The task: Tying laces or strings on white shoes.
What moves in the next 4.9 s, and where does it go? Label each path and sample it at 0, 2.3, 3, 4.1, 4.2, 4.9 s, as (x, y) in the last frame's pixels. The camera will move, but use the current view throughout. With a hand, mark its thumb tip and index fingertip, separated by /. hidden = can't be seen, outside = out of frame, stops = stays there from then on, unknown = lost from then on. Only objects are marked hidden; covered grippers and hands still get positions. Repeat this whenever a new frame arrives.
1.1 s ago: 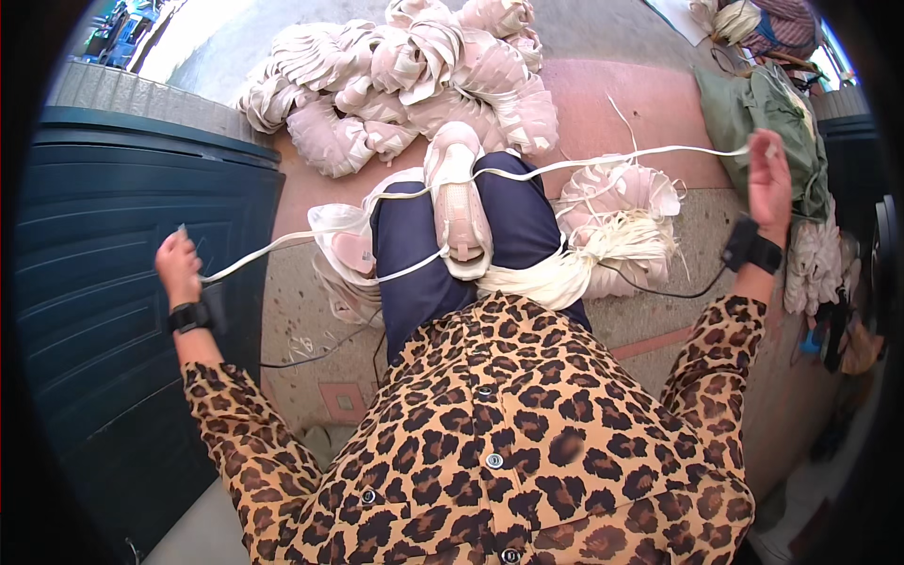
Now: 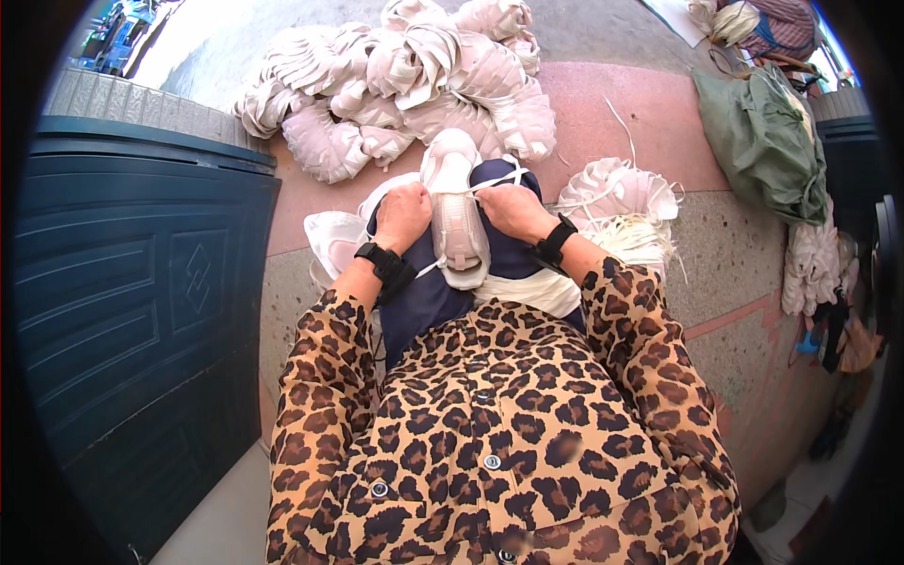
white flat shoelace: (455, 192) (702, 238) (318, 376) hidden hidden hidden
white flat shoelace: hidden hidden hidden (547, 204) (544, 191) (467, 198)
left hand: (425, 193)/(423, 195) (584, 303)/(578, 302) (290, 370)/(290, 369) (524, 245)/(522, 253) (484, 227)/(491, 239) (452, 205)/(452, 204)
right hand: (483, 201)/(489, 203) (825, 225)/(817, 215) (407, 275)/(371, 255) (588, 194)/(588, 191) (624, 172)/(623, 170) (478, 195)/(481, 204)

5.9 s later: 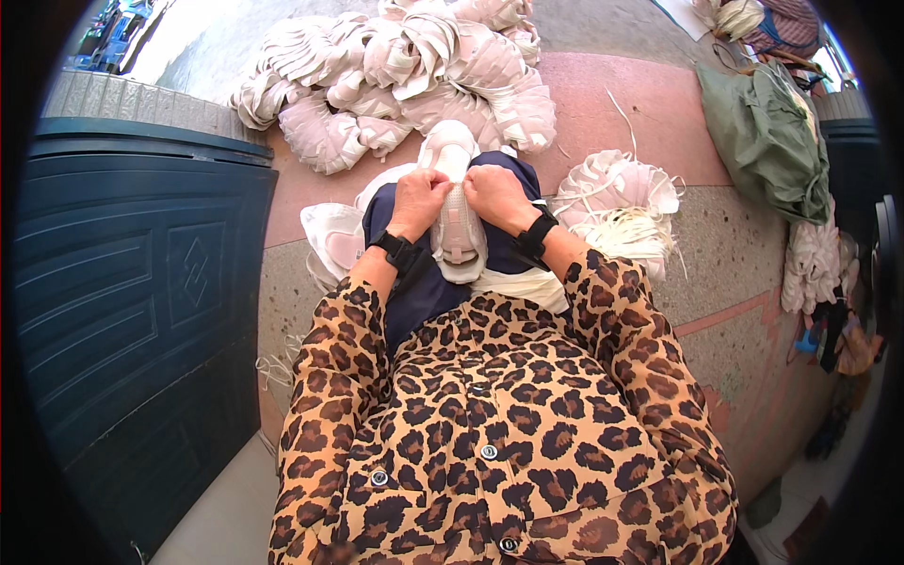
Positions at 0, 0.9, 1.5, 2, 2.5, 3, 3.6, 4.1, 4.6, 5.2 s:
left hand: (450, 184)/(445, 182) (451, 182)/(446, 180) (449, 183)/(445, 183) (446, 184)/(442, 180) (446, 184)/(442, 178) (421, 175)/(418, 175) (126, 290)/(130, 293) (426, 203)/(428, 200) (420, 185)/(419, 185) (432, 185)/(427, 186)
right hand: (468, 182)/(474, 185) (469, 176)/(472, 182) (462, 177)/(467, 181) (460, 177)/(463, 189) (468, 177)/(460, 168) (477, 188)/(477, 168) (827, 222)/(826, 208) (493, 193)/(488, 194) (480, 185)/(485, 193) (476, 185)/(478, 184)

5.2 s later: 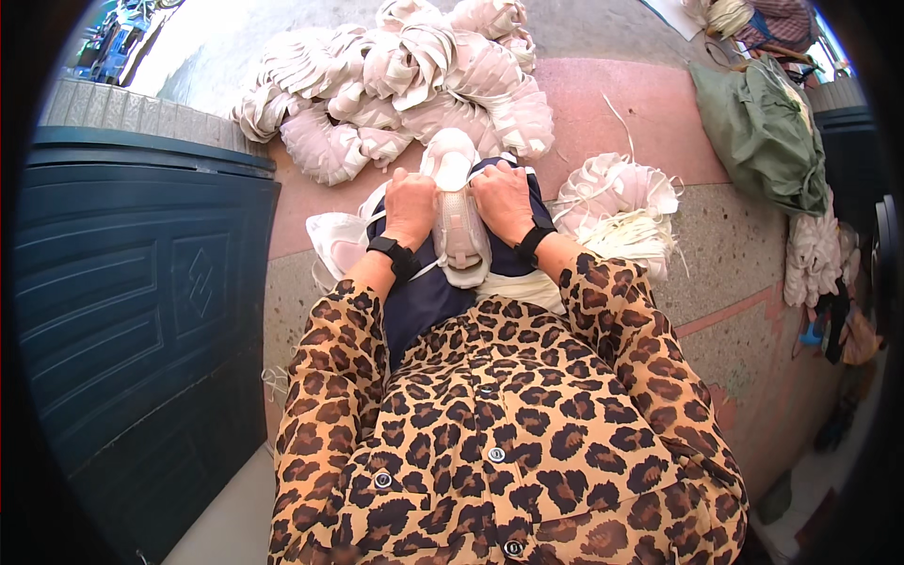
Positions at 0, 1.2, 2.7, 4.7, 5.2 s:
white flat shoelace: (452, 191) (450, 193) (480, 197) (479, 176) (447, 202)
left hand: (435, 194)/(430, 195) (438, 201)/(438, 193) (470, 213)/(471, 211) (453, 203)/(451, 189) (149, 247)/(148, 261)

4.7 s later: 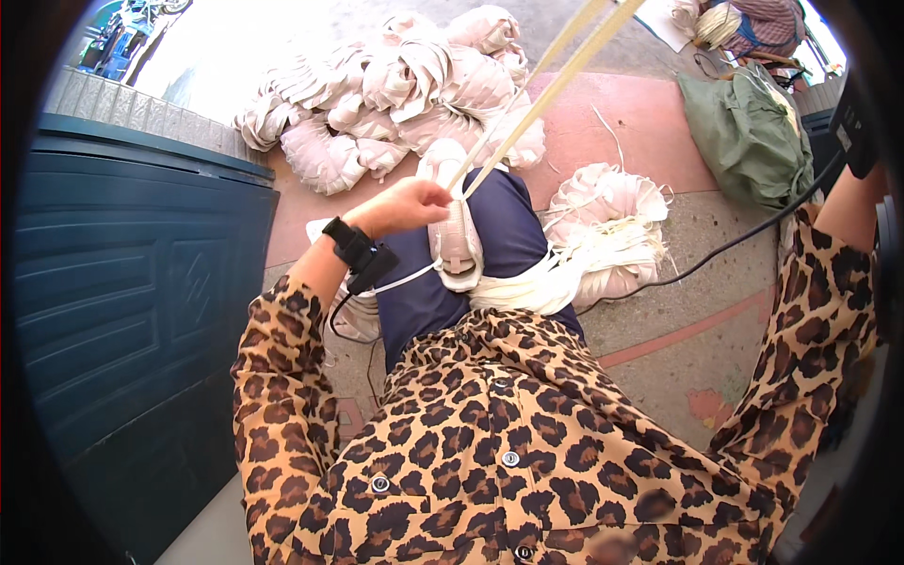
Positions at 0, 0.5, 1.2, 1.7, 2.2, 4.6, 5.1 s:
white flat shoelace: (473, 181) (445, 200) (447, 203) (443, 205) (447, 202) (444, 200) (463, 198)
left hand: (449, 207)/(447, 194) (149, 248)/(148, 261) (425, 220)/(426, 222) (420, 207)/(417, 211) (430, 208)/(425, 212) (426, 205)/(426, 178) (430, 200)/(431, 187)

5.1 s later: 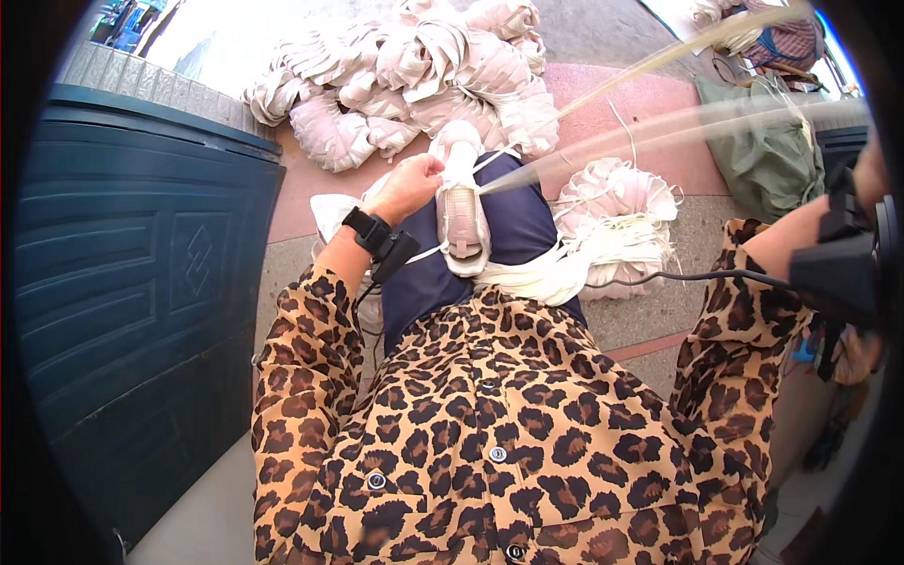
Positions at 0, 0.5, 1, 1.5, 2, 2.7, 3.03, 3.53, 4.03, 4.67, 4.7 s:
white flat shoelace: (473, 181) (459, 186) (451, 195) (448, 195) (453, 193) (456, 185) (461, 183) (454, 186) (455, 184) (460, 189) (460, 189)
left hand: (439, 181)/(441, 168) (230, 120)/(239, 125) (384, 181)/(391, 193) (430, 207)/(427, 207) (427, 196)/(424, 202) (440, 207)/(431, 207) (443, 202)/(442, 200) (442, 176)/(438, 174) (442, 210)/(442, 209) (455, 210)/(454, 213) (454, 209)/(454, 211)

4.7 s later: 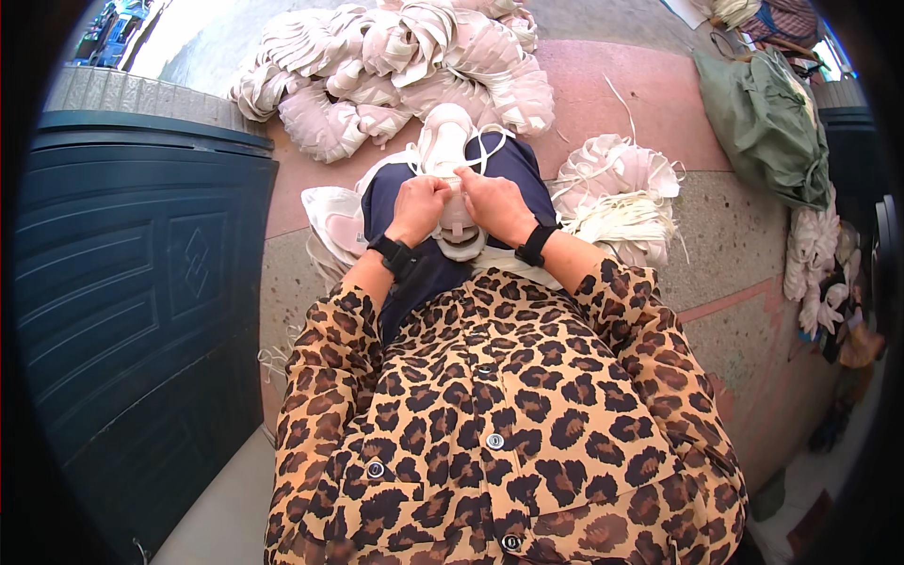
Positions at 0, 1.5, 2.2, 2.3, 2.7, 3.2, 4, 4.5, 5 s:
white flat shoelace: (451, 174) (460, 147) (425, 161) (425, 162) (427, 162) (438, 176) (440, 179) (443, 182) (458, 181)
left hand: (446, 194)/(446, 196) (463, 108)/(460, 113) (370, 118)/(378, 120) (372, 118)/(380, 120) (374, 116)/(381, 117) (404, 173)/(405, 157) (419, 196)/(425, 177) (349, 162)/(348, 159) (438, 181)/(430, 172)
right hand: (471, 195)/(463, 173) (502, 168)/(493, 163) (467, 183)/(462, 179) (465, 184)/(462, 183) (469, 186)/(468, 190) (455, 183)/(459, 181) (447, 183)/(452, 187) (533, 150)/(519, 154) (559, 156)/(542, 160)

